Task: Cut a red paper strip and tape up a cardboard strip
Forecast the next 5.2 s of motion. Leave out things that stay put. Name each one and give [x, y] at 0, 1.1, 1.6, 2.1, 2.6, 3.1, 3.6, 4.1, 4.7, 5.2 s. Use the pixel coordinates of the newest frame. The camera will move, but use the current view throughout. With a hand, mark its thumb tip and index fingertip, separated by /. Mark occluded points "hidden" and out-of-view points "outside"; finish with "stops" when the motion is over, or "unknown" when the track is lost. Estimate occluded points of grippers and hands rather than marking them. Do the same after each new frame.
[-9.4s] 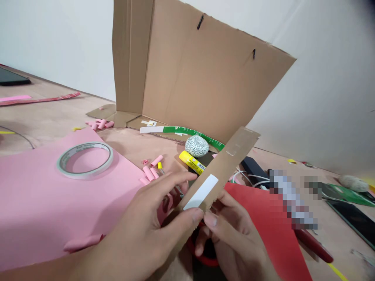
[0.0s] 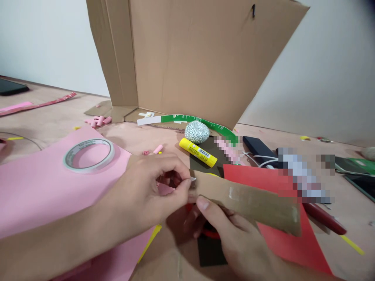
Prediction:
long brown cardboard strip: [218, 192] [218, 180] [238, 181] [232, 185] [227, 177] [240, 141] [229, 158] [218, 167] [216, 171] [221, 169]
white tape backing piece: [192, 180] [131, 110] hidden hidden hidden hidden hidden hidden hidden hidden
left hand: [186, 181]/[188, 191] [120, 112]/[112, 110] [64, 264]/[67, 275] unknown
right hand: [199, 198]/[182, 211] [215, 192]/[198, 198] [230, 189]/[216, 195] [232, 195]/[216, 205] [249, 170]/[245, 189] [222, 167]/[222, 189] [210, 174]/[217, 199] [206, 192]/[199, 194] [208, 200]/[201, 203] [216, 191]/[206, 190]

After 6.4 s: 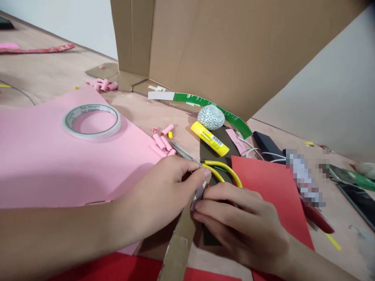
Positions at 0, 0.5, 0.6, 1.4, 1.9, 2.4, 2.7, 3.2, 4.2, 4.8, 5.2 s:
long brown cardboard strip: [181, 242] [179, 251] [180, 250] [179, 252] [181, 251] [177, 268] [175, 271] [176, 271] stops
left hand: [210, 170]/[198, 197] [209, 170]/[196, 194] [207, 170]/[195, 193] [212, 170]/[193, 195] [210, 170]/[195, 195] [208, 172]/[196, 196] [211, 176]/[193, 199] [211, 177]/[194, 201] [210, 179]/[194, 203] [212, 177]/[195, 201] [211, 176]/[198, 199]
right hand: [204, 214]/[196, 218] [208, 214]/[195, 214] [209, 212]/[195, 214] [206, 212]/[197, 214] [212, 210]/[200, 215] [209, 243]/[198, 226] [212, 237]/[203, 241] [213, 242]/[215, 249] [207, 224]/[212, 243] [208, 216]/[200, 228] [205, 217]/[199, 224]

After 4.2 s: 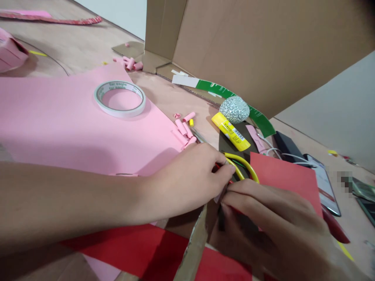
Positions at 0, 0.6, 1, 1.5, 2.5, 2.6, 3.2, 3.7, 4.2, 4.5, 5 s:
right hand: [228, 207]/[232, 225] [230, 201]/[222, 210] [226, 201]/[221, 206] [224, 193]/[224, 206] [223, 191]/[222, 201] [223, 191]/[221, 199] [222, 192]/[221, 201] [221, 190]/[222, 200] [220, 191]/[222, 202] [221, 191]/[222, 203] [221, 191]/[221, 199]

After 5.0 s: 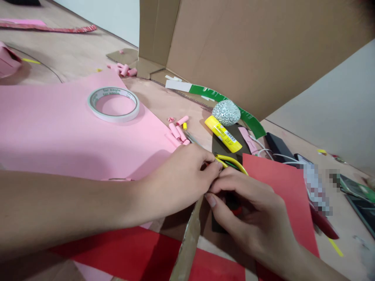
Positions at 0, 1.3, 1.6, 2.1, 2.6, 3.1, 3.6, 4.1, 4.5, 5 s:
right hand: [212, 193]/[211, 201] [216, 196]/[212, 207] [217, 197]/[214, 212] [214, 201]/[213, 218] [215, 198]/[209, 211] [219, 198]/[209, 204] [218, 197]/[214, 212] unknown

